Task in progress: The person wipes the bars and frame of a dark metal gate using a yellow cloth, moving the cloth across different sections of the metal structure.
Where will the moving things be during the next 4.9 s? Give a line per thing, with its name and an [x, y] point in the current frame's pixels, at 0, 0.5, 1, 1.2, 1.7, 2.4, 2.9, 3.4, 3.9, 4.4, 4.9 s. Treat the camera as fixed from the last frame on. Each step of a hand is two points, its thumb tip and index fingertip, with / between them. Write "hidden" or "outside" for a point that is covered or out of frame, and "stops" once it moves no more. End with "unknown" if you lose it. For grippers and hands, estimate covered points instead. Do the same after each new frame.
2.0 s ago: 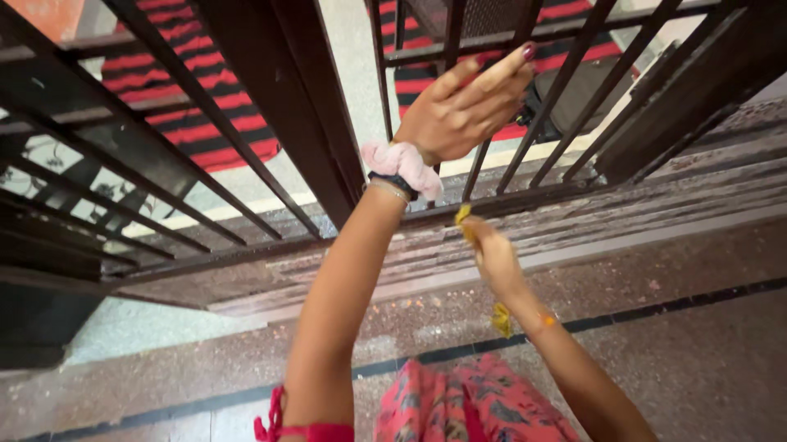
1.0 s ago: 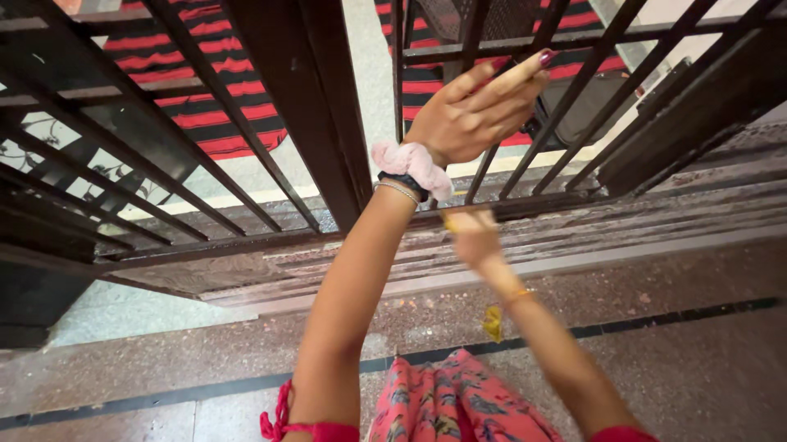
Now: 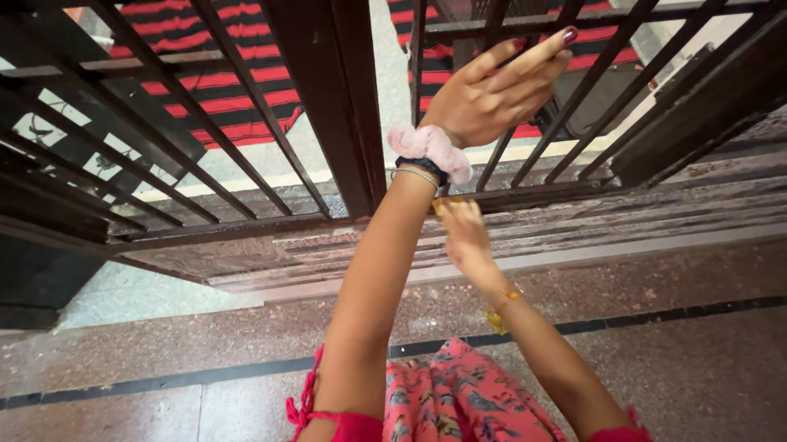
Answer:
yellow cloth: [446, 206] [628, 71] [563, 104] [539, 137] [582, 69] [567, 90] [560, 99] [582, 68] [550, 118] [545, 129] [517, 172]
left hand: [527, 90]/[541, 77] [526, 89]/[542, 76] [535, 91]/[545, 77] [533, 92]/[542, 77] [536, 92]/[547, 74] [539, 101]/[549, 85] [634, 360]/[653, 348] [610, 441]/[636, 421] [614, 234]/[649, 214] [545, 113]/[606, 75] [547, 95]/[605, 68]
right hand: [452, 231]/[441, 206] [616, 82]/[644, 43] [571, 87]/[567, 85] [541, 126]/[541, 125] [612, 39]/[597, 39] [601, 75]/[576, 77] [585, 84]/[565, 88] [620, 52]/[616, 30] [564, 99]/[560, 86] [571, 106]/[579, 80] [526, 155]/[523, 157]

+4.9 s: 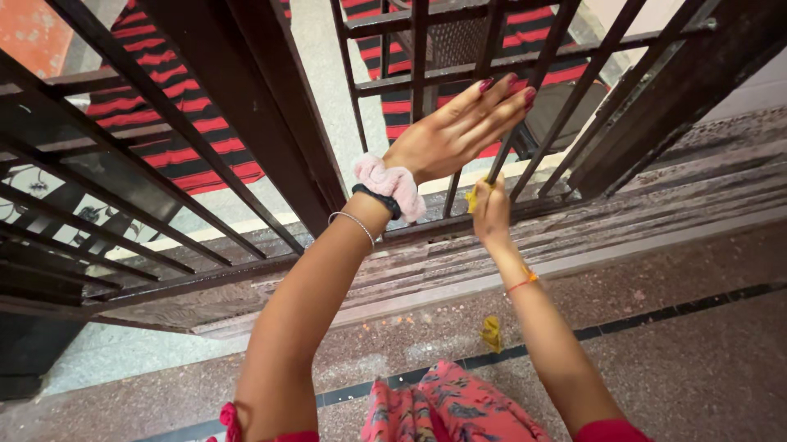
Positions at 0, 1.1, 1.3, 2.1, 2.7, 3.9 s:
yellow cloth: [477, 196] [475, 206] [475, 207] [492, 213] [492, 204] [498, 221]
left hand: [483, 129]/[525, 103] [486, 150]/[535, 121] [502, 139]/[548, 106] [524, 121]/[542, 86] [529, 125]/[559, 78] [521, 130]/[544, 88]
right hand: [482, 180]/[482, 181] [474, 198]/[478, 191] [473, 201]/[477, 191] [491, 219]/[492, 201] [499, 219]/[489, 192] [500, 222]/[497, 215]

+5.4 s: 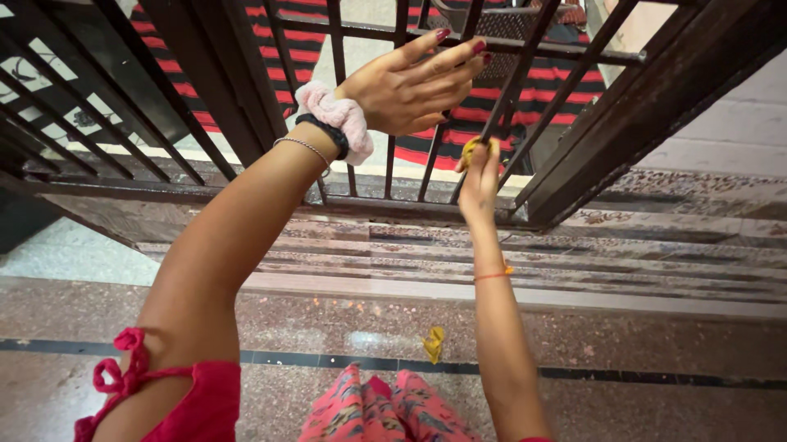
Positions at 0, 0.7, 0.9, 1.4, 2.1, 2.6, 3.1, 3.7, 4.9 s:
yellow cloth: [475, 150] [473, 154] [463, 172] [490, 200] [506, 163] [536, 123] [526, 140] [494, 185] [552, 151]
right hand: [482, 144]/[470, 142] [469, 150]/[470, 148] [458, 173]/[464, 168] [490, 195]/[493, 191] [507, 159]/[521, 152] [549, 113]/[538, 111] [534, 154]/[536, 134] [499, 180]/[497, 179] [556, 143]/[551, 147]

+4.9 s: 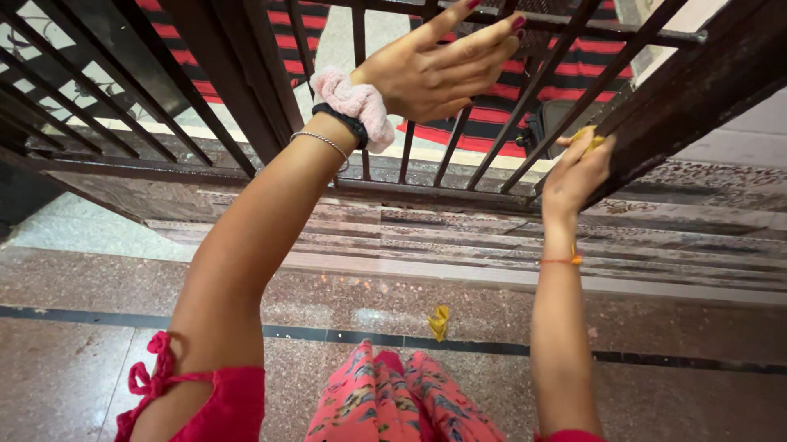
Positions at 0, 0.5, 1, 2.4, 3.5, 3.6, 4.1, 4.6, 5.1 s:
yellow cloth: [587, 136] [629, 103] [543, 195] [546, 194] [727, 95] [700, 118] [741, 100] [668, 134] [694, 120]
left hand: [467, 96]/[493, 56] [466, 91]/[487, 57] [465, 93]/[484, 58] [464, 92]/[487, 63] [471, 97]/[492, 61] [470, 100]/[498, 59] [604, 132]/[669, 102] [602, 118]/[668, 99] [602, 114]/[663, 96]
right hand: [591, 127]/[585, 131] [621, 95]/[625, 88] [534, 186]/[534, 188] [537, 202]/[536, 194] [733, 111]/[728, 105] [700, 121]/[696, 120] [733, 111]/[739, 101] [668, 140]/[675, 132] [687, 133]/[683, 126]

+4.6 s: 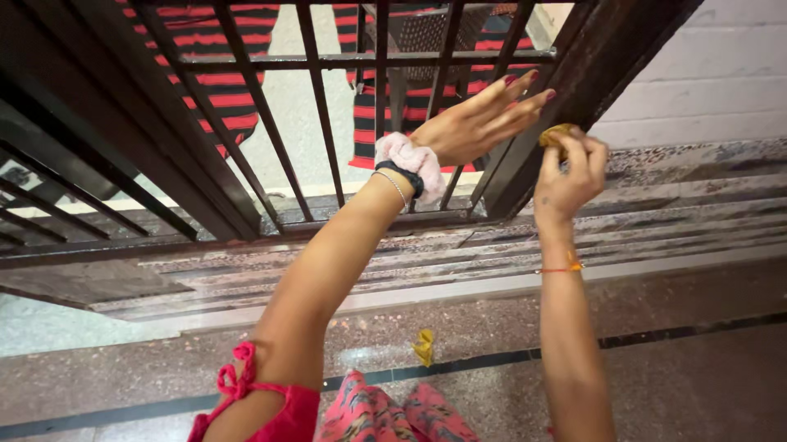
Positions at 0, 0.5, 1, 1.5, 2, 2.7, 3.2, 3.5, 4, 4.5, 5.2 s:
yellow cloth: [558, 135] [575, 120] [590, 107] [550, 157] [521, 191] [582, 120] [590, 103] [626, 51] [581, 114] [549, 156] [516, 198]
right hand: [560, 140]/[562, 132] [573, 132]/[567, 126] [593, 120]/[583, 117] [541, 168]/[540, 162] [512, 201]/[511, 194] [578, 133]/[576, 122] [582, 119]/[581, 106] [617, 71]/[616, 58] [572, 129]/[572, 122] [540, 168]/[541, 160] [509, 206]/[511, 198]

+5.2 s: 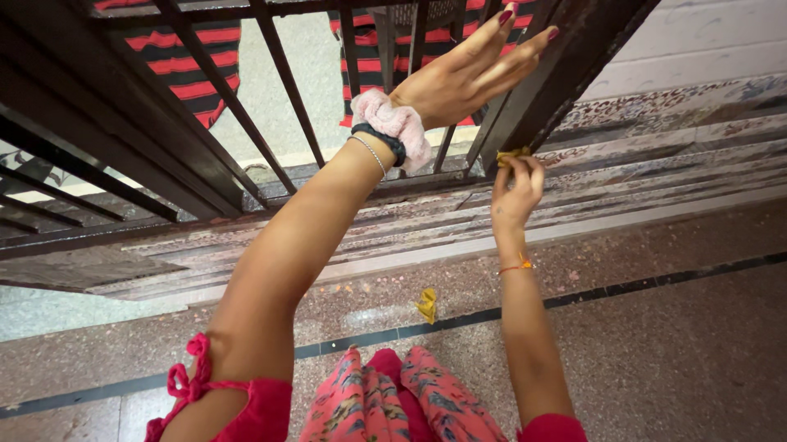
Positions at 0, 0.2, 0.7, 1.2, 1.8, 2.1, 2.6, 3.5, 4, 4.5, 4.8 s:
yellow cloth: [513, 156] [504, 163] [506, 161] [594, 34] [609, 24] [569, 82] [523, 142] [438, 187] [422, 192] [407, 196] [477, 184]
left hand: [488, 73]/[533, 53] [489, 76]/[527, 52] [488, 66]/[526, 49] [493, 72]/[537, 44] [487, 70]/[539, 47] [490, 70]/[539, 48] [489, 69]/[532, 50] [487, 65]/[517, 46] [485, 63]/[512, 47] [487, 68]/[520, 51] [489, 65]/[528, 51]
right hand: [506, 165]/[507, 157] [498, 171]/[501, 164] [507, 166]/[503, 158] [605, 35]/[597, 30] [588, 45]/[595, 36] [551, 98]/[560, 90] [512, 153]/[518, 144] [432, 194]/[435, 190] [365, 205]/[367, 198] [407, 202]/[412, 196] [471, 190]/[475, 185]

